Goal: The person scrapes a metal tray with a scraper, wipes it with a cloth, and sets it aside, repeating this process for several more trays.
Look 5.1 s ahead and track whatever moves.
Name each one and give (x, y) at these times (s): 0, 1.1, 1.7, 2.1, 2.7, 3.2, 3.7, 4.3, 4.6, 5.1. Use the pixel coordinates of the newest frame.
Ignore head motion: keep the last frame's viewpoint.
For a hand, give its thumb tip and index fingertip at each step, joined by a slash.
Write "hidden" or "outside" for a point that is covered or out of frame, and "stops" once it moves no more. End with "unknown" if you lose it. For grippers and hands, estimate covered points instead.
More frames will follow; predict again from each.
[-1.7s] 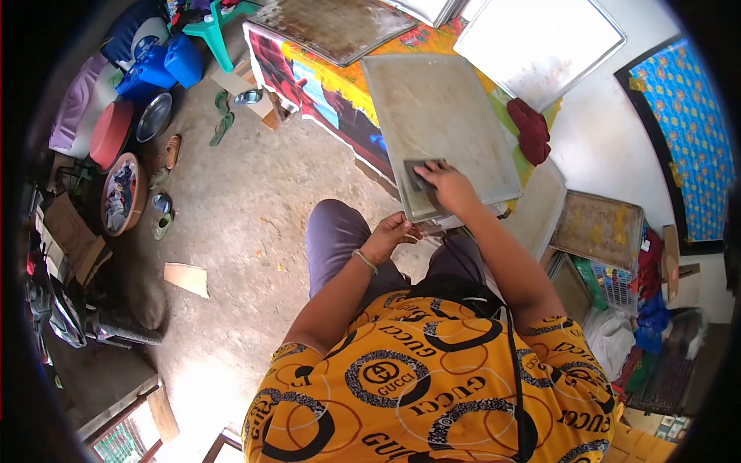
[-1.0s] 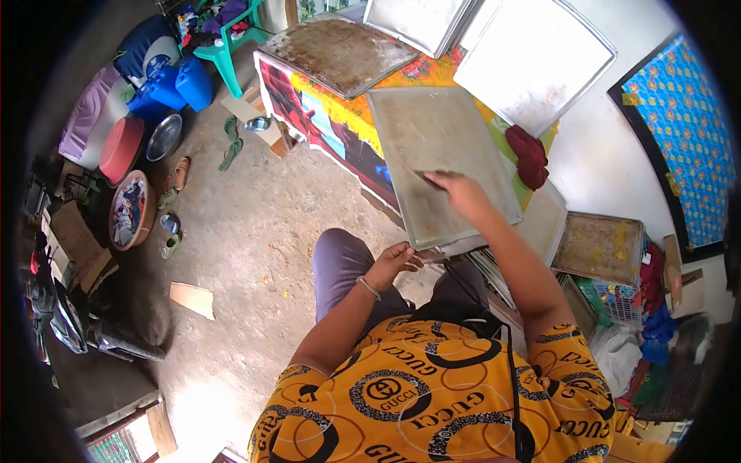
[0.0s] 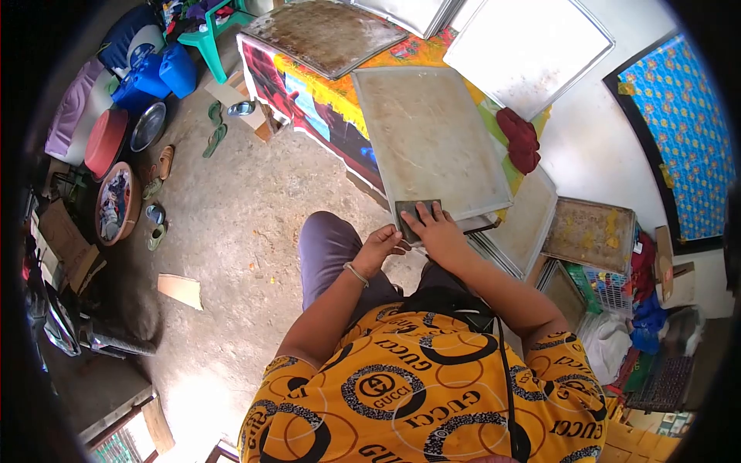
dark square scraper pad: (416, 218) (396, 156) (389, 137) (385, 124) (413, 142) (413, 102) (455, 186) (475, 206) (459, 143) (473, 205)
right hand: (424, 233)/(405, 212) (403, 164)/(385, 154) (389, 142)/(379, 135) (393, 131)/(374, 124) (421, 151)/(404, 138) (413, 104)/(405, 98) (465, 202)/(444, 184) (489, 220)/(468, 200) (472, 154)/(451, 138) (485, 218)/(465, 201)

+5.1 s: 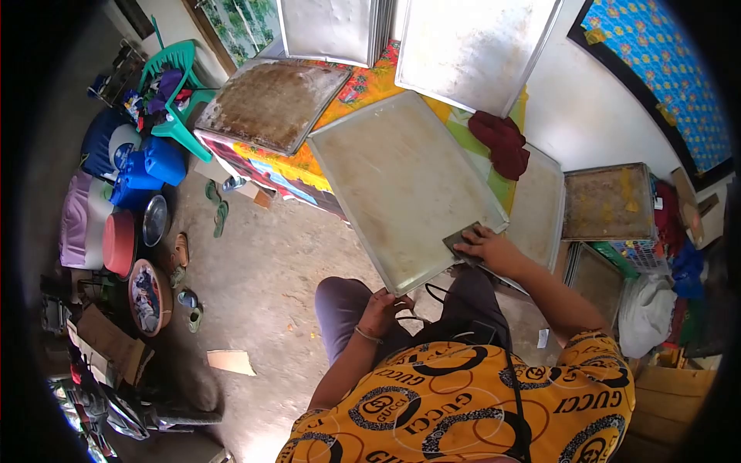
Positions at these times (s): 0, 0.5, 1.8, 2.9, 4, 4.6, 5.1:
dark square scraper pad: (464, 242) (384, 157) (464, 276) (435, 177) (406, 134) (394, 119) (394, 115)
dull grey metal tray: (406, 185) (405, 187) (407, 201) (401, 193) (396, 186) stops
left hand: (393, 294)/(405, 291) (391, 296)/(401, 294) (409, 266)/(423, 240) stops
right hand: (481, 251)/(455, 241) (389, 162)/(376, 160) (476, 291)/(456, 277) (442, 183)/(426, 173) (408, 137)/(399, 136) (403, 121)/(386, 118) (407, 118)/(387, 116)

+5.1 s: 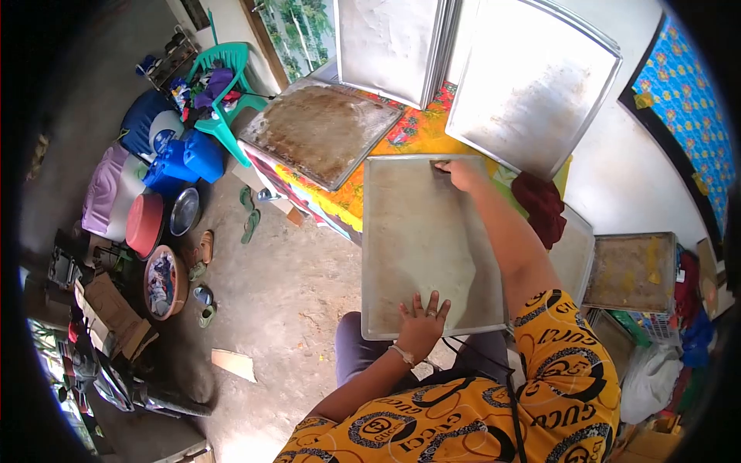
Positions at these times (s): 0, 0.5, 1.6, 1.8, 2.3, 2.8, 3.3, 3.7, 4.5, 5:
dark square scraper pad: (441, 167) (443, 174) (500, 288) (513, 299) (517, 292) (465, 317) (457, 314) (457, 311) (439, 280) (425, 221)
dull grey metal tray: (432, 241) hidden (438, 273) (442, 282) (442, 283) (443, 283) (443, 279) (442, 278) (441, 278) hidden
right hand: (454, 172)/(434, 166) (457, 175)/(436, 170) (504, 308)/(499, 288) (513, 313)/(513, 292) (514, 305)/(514, 288) (478, 324)/(462, 309) (466, 324)/(451, 308) (464, 325)/(451, 306) (447, 289)/(433, 274) (429, 220)/(419, 217)

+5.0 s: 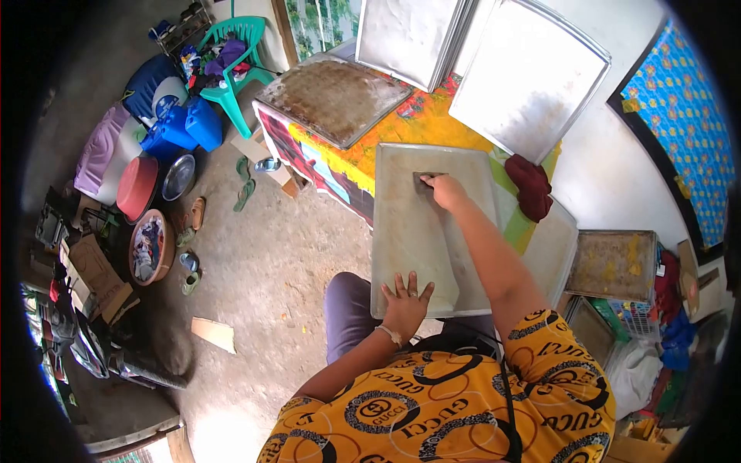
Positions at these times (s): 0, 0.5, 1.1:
dark square scraper pad: (427, 182) (425, 162) (424, 163)
right hand: (431, 181)/(422, 178) (433, 163)/(418, 159) (434, 165)/(420, 161)

